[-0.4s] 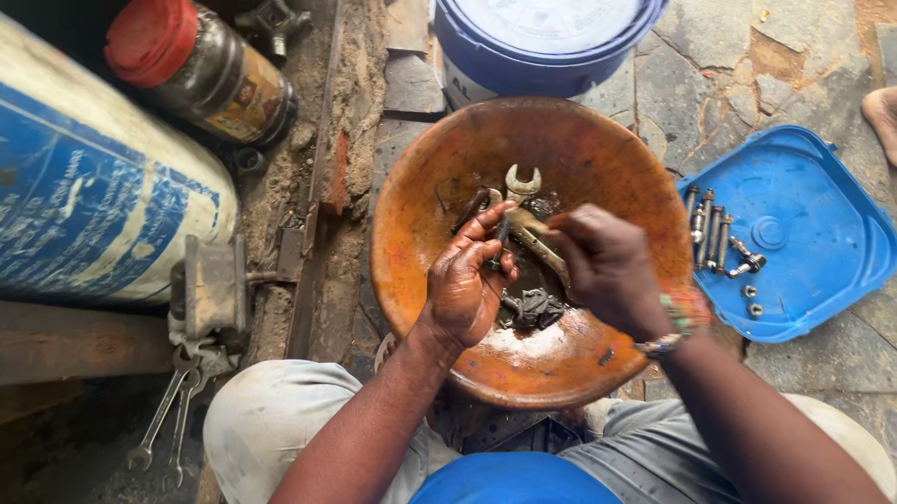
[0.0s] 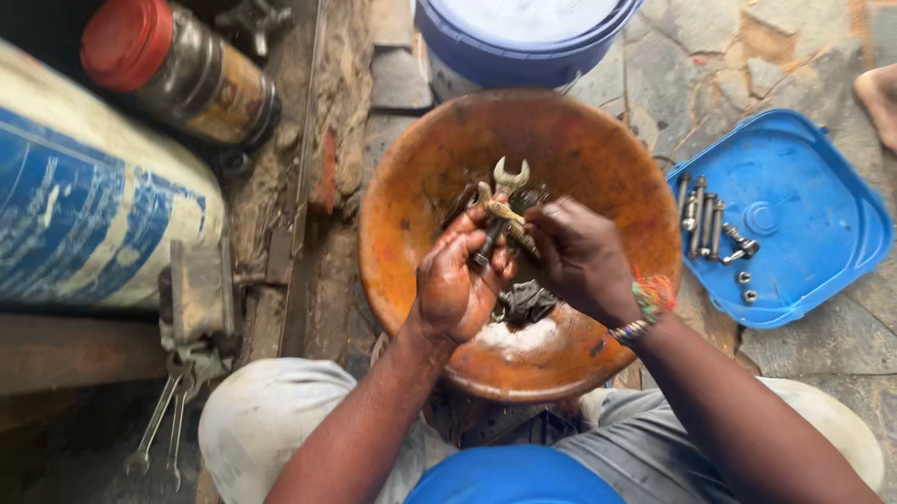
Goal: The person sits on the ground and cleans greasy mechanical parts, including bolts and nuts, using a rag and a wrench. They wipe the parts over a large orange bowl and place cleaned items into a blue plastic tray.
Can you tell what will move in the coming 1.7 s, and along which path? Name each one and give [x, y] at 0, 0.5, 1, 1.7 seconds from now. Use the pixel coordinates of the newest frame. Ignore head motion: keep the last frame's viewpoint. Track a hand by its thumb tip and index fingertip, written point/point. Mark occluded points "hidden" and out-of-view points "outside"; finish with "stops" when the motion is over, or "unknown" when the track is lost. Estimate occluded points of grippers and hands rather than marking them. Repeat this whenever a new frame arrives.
dark metal bolt: [489, 242] [471, 234] [478, 238] [463, 237]
small pale cleaning brush: [513, 217] [519, 249] [520, 223] [527, 237]
left hand: [476, 239]/[496, 208] [461, 228]/[474, 206] [467, 228]/[482, 210] [452, 222]/[466, 209]
right hand: [539, 236]/[536, 229] [546, 269]/[548, 270] [552, 239]/[548, 231] [545, 257]/[556, 260]

